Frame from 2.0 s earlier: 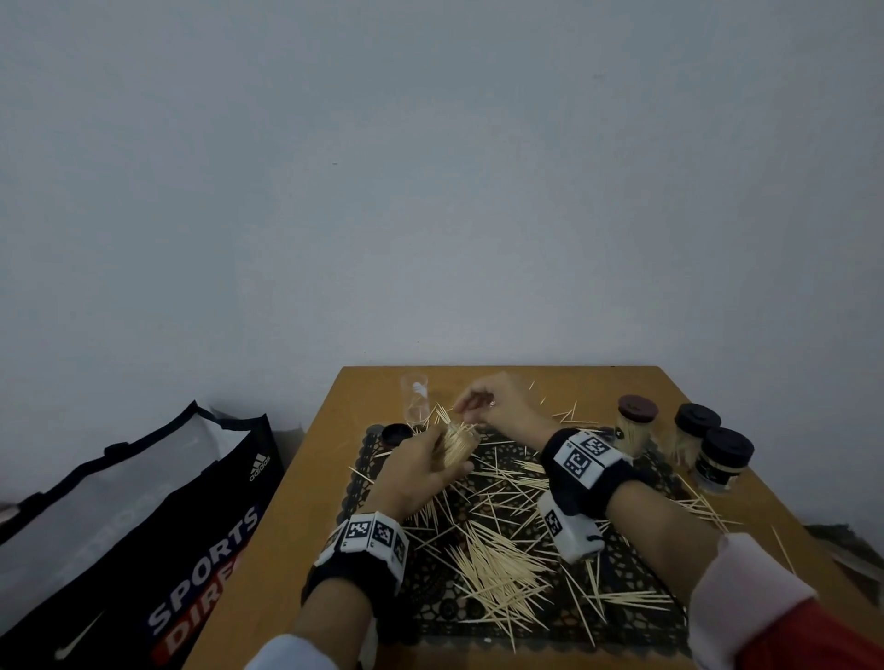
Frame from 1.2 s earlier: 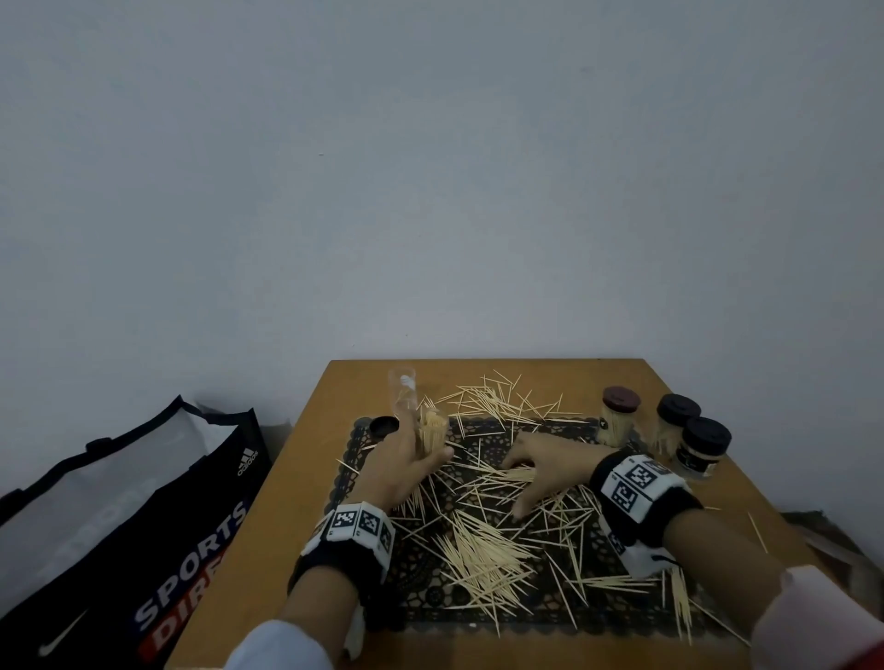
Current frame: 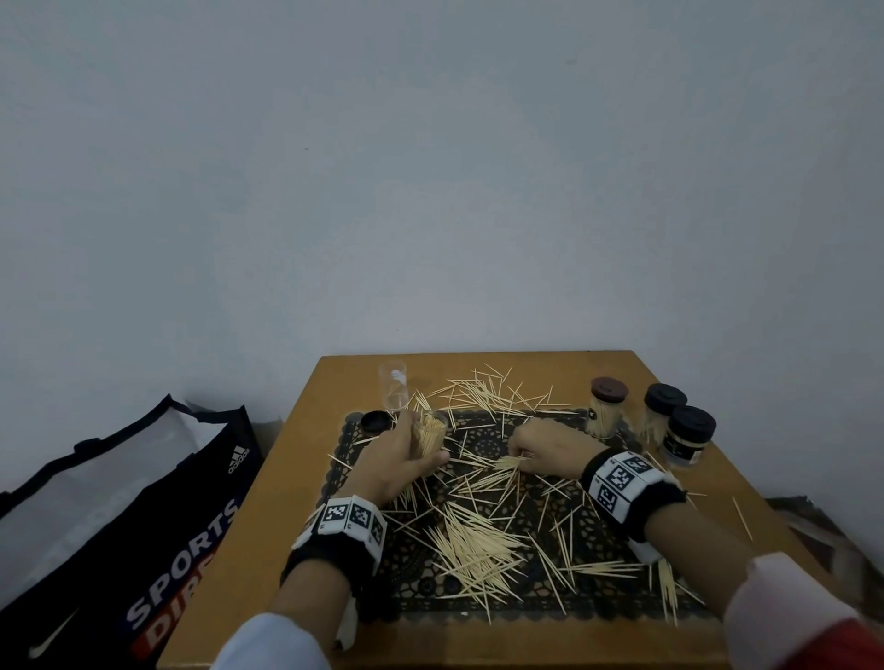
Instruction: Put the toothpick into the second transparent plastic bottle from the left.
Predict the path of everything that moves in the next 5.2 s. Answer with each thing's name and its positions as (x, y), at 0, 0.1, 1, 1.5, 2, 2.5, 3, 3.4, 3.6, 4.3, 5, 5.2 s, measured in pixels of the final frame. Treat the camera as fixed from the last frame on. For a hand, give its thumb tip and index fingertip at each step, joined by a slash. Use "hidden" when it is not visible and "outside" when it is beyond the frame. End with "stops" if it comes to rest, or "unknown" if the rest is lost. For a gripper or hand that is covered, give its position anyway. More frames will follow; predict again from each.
small bunch of toothpicks: (507, 463) (508, 461) (473, 374) (442, 388) (435, 415) hidden hidden hidden hidden hidden hidden hidden
left hand: (451, 453)/(421, 417) (452, 453)/(422, 417) (453, 458)/(429, 424) (455, 451)/(431, 415) (454, 452)/(433, 412) (457, 448)/(431, 400) (453, 447)/(427, 418) (453, 450)/(427, 422) (458, 455)/(433, 422) (455, 444)/(427, 416) (453, 442)/(416, 406) (452, 443)/(415, 404)
right hand: (515, 460)/(517, 459) (512, 460)/(517, 459) (467, 371)/(464, 366) (434, 400)/(434, 397) (429, 412)/(425, 400) (425, 392)/(411, 402) (428, 400)/(421, 407) (453, 419)/(435, 398) (450, 413)/(447, 401) (438, 400)/(429, 376) (457, 446)/(453, 429) (446, 546)/(462, 485)

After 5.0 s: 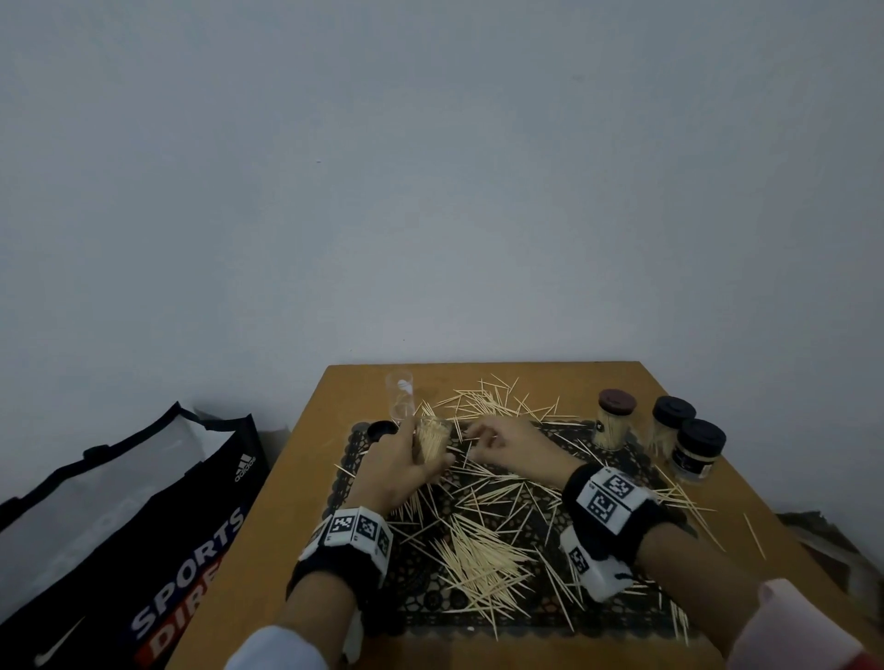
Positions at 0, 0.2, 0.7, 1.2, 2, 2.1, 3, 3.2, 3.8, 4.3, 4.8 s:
clear plastic bottle full of toothpicks: (432, 441) (433, 441) (432, 443) (433, 445) (436, 449) stops
thick bunch of toothpicks: (482, 564) (482, 564) (478, 548) (476, 507) (483, 421) (483, 408) (447, 414) (447, 414) (444, 429) hidden hidden
left hand: (460, 454)/(423, 417) (459, 454)/(422, 415) (457, 460)/(419, 416) (456, 458)/(421, 420) (458, 462)/(429, 425) (458, 465)/(433, 431) (465, 458)/(440, 418) (465, 460)/(441, 418) (466, 463)/(442, 421) stops
right hand: (464, 458)/(460, 440) (453, 559)/(469, 498) (475, 564)/(466, 510) (486, 501)/(469, 491) (479, 425)/(474, 417) (475, 410)/(476, 394) (444, 413)/(440, 400) (435, 414)/(436, 395) (456, 394)/(443, 386) (452, 421)/(448, 412) (454, 423)/(449, 413)

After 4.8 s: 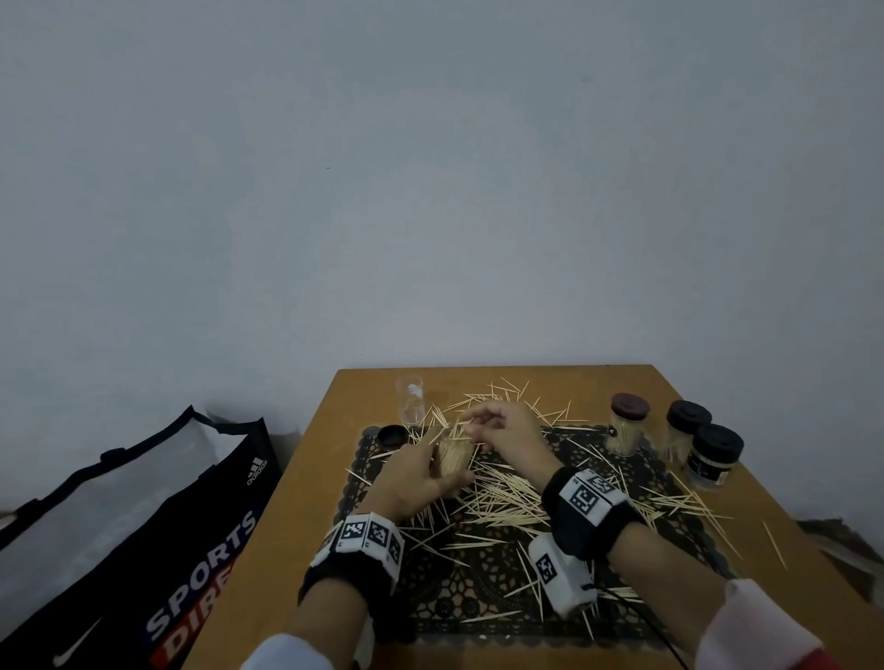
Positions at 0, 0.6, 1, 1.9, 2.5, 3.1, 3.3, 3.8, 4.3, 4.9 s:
clear plastic bottle full of toothpicks: (453, 455) (443, 452) (450, 453) (448, 454) (447, 451) (448, 443) (444, 439) (385, 417) (348, 425) (360, 435)
left hand: (478, 472)/(458, 424) (470, 460)/(446, 422) (472, 468)/(448, 427) (473, 465)/(455, 430) (469, 461)/(448, 423) (469, 457)/(444, 424) (465, 448)/(440, 415) (408, 419)/(376, 404) (371, 425)/(342, 414) (379, 439)/(351, 425)
right hand: (465, 428)/(460, 418) (453, 440)/(441, 423) (480, 430)/(472, 427) (438, 445)/(435, 420) (438, 430)/(440, 418) (449, 414)/(453, 418) (441, 412)/(438, 410) (423, 426)/(414, 413) (398, 452)/(387, 440) (393, 437)/(396, 426)

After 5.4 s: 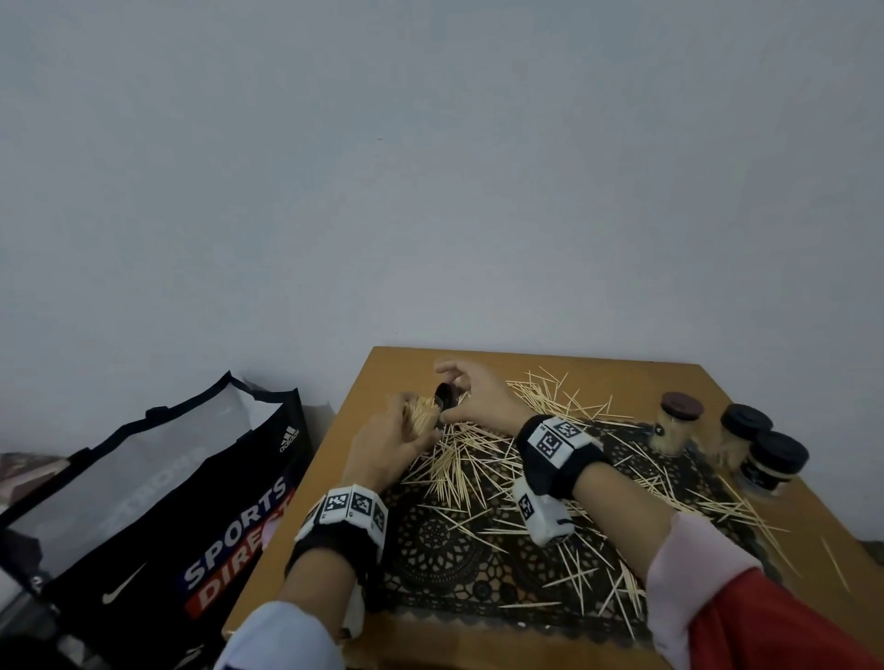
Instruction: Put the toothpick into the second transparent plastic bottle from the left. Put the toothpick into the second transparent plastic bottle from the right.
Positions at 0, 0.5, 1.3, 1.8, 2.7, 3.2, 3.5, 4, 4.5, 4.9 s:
clear plastic bottle full of toothpicks: (421, 416) (447, 415) (570, 419) (743, 457) (704, 453) stops
dark maroon bottle lid: (445, 397) (459, 395) (590, 396) (763, 426) (709, 434) stops
clear plastic bottle with white sticker: (449, 380) (449, 380) (449, 380) (449, 380) (449, 380) (450, 378) (453, 397) (450, 404) (456, 404) (462, 404)
bundle of toothpicks: hidden hidden hidden (531, 397) (531, 397) (531, 397) (531, 397) (531, 397) (514, 398) (516, 424)
left hand: (445, 430)/(421, 398) (473, 431)/(465, 389) (596, 449)/(569, 393) (519, 452)/(520, 436) (472, 427)/(469, 410) (465, 426)/(431, 386) (473, 405)/(441, 379) (468, 410)/(444, 390) (474, 413)/(447, 392) (477, 415)/(454, 397)
right hand: (439, 419)/(436, 372) (464, 422)/(449, 384) (582, 427)/(576, 381) (746, 456)/(758, 419) (552, 398)/(551, 386) (452, 388)/(449, 381) (481, 400)/(469, 398) (522, 375)/(552, 363) (534, 399)/(526, 395) (540, 419)/(523, 418)

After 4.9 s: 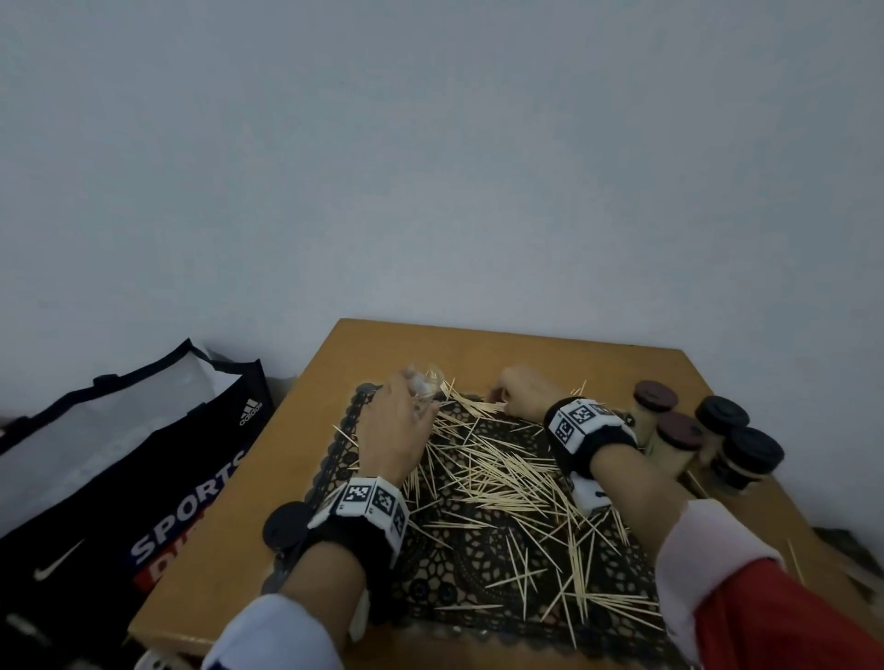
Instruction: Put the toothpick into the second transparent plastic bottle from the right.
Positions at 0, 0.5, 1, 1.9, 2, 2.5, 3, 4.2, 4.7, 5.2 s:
clear plastic bottle with white sticker: (421, 385) (425, 387) (427, 388) (455, 418) (455, 418) (442, 404) (453, 415) (462, 417) (469, 426) (472, 427)
bundle of toothpicks: (481, 407) (477, 436) (491, 453) (489, 444) (488, 442) (494, 415) (495, 404) (486, 417) (480, 424) (488, 422)
left hand: (436, 398)/(412, 378) (438, 401)/(416, 382) (441, 402)/(421, 387) (443, 429)/(456, 397) (446, 430)/(457, 397) (446, 417)/(434, 397) (454, 434)/(448, 394) (470, 433)/(464, 394) (472, 444)/(469, 402) (480, 449)/(475, 411)
right hand: (507, 404)/(489, 402) (484, 460)/(472, 411) (496, 490)/(489, 424) (503, 450)/(500, 430) (505, 446)/(501, 431) (518, 420)/(513, 415) (513, 415)/(513, 418) (498, 423)/(499, 427) (498, 427)/(483, 411) (496, 419)/(488, 416)

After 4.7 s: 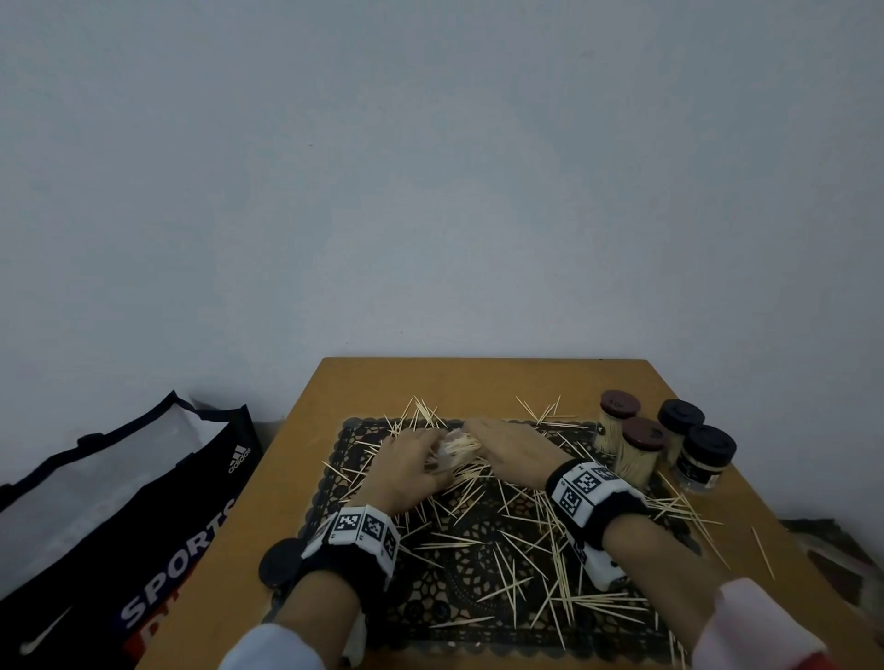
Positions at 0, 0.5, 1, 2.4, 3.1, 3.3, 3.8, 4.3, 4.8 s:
clear plastic bottle with white sticker: (450, 449) (453, 449) (456, 448) (423, 427) (417, 426) (418, 427) (442, 438) (446, 442) (448, 443)
bundle of toothpicks: (461, 446) (469, 444) (468, 444) (429, 414) (427, 416) (425, 420) hidden hidden hidden
small bunch of toothpicks: hidden hidden hidden (464, 465) (466, 451) (469, 424) (456, 434) (464, 436) (466, 442)
left hand: (455, 466)/(450, 427) (463, 470)/(456, 434) (471, 471)/(457, 434) (443, 433)/(415, 409) (432, 438)/(412, 413) (415, 450)/(412, 420) (452, 454)/(444, 426) (456, 460)/(447, 425) (465, 466)/(456, 435)
right hand: (479, 447)/(463, 433) (476, 439)/(468, 437) (486, 429)/(468, 425) (462, 481)/(452, 442) (473, 442)/(481, 446) (481, 422)/(480, 425) (471, 434)/(457, 420) (489, 439)/(442, 397) (474, 426)/(459, 430)

